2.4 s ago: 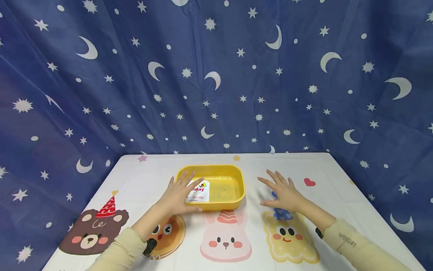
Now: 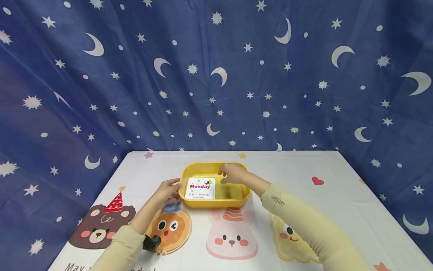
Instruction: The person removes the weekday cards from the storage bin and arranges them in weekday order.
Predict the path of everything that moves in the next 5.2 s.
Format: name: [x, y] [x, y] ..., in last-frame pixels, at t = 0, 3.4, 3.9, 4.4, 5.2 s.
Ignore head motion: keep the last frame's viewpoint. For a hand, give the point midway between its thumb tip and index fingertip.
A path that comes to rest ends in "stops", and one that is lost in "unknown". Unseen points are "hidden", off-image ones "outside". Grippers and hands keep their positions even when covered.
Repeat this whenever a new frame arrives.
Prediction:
Monday card: [200, 188] [200, 187] [202, 185] [205, 183] [212, 179]
right hand: [220, 179] [211, 178] [212, 182] unknown

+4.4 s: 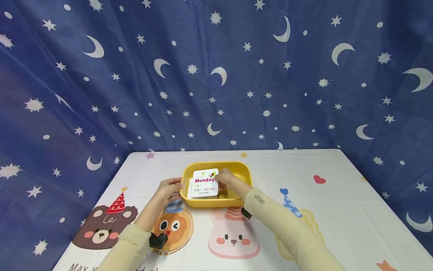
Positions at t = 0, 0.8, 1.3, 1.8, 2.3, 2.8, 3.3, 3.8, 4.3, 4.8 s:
Monday card: [206, 183] [213, 179] [223, 180] [248, 182] [266, 180] [271, 171] [264, 173] stops

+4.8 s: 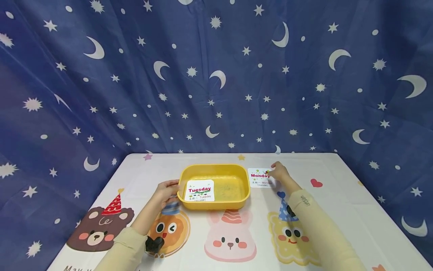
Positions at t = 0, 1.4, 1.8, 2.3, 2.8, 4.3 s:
Tuesday card: [200, 190] [200, 190] [200, 190] [200, 190] [198, 189] [223, 183]
right hand: [269, 171] [227, 180] [216, 188] [212, 190] [207, 189] [232, 182]

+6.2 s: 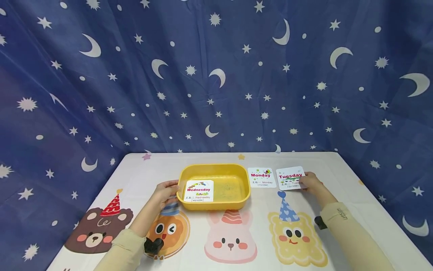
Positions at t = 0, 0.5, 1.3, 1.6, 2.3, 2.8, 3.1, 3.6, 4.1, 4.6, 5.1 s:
right hand: [301, 178] [298, 178] [291, 175] [280, 170] [244, 166] [215, 185] [211, 186] [214, 185] [208, 188] [213, 189] [215, 184]

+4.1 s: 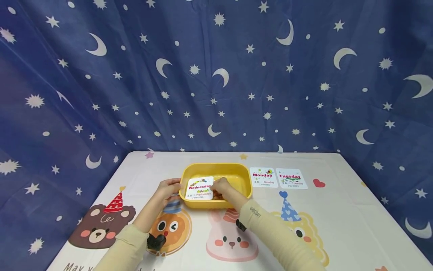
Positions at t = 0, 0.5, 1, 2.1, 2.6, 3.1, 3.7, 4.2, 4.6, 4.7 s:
Wednesday card: [200, 188] [203, 188] [206, 186] [224, 181] [243, 183] [280, 183] [306, 183] [320, 178] stops
right hand: [210, 187] [214, 187] [217, 183] [231, 176] [251, 176] [286, 178] [316, 179] [329, 176] stops

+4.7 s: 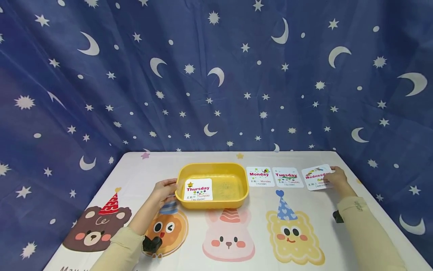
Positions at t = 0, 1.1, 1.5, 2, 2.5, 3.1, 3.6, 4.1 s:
right hand: [328, 174] [325, 180] [313, 169] [282, 163] [253, 166] [216, 184] [211, 186] [210, 184]

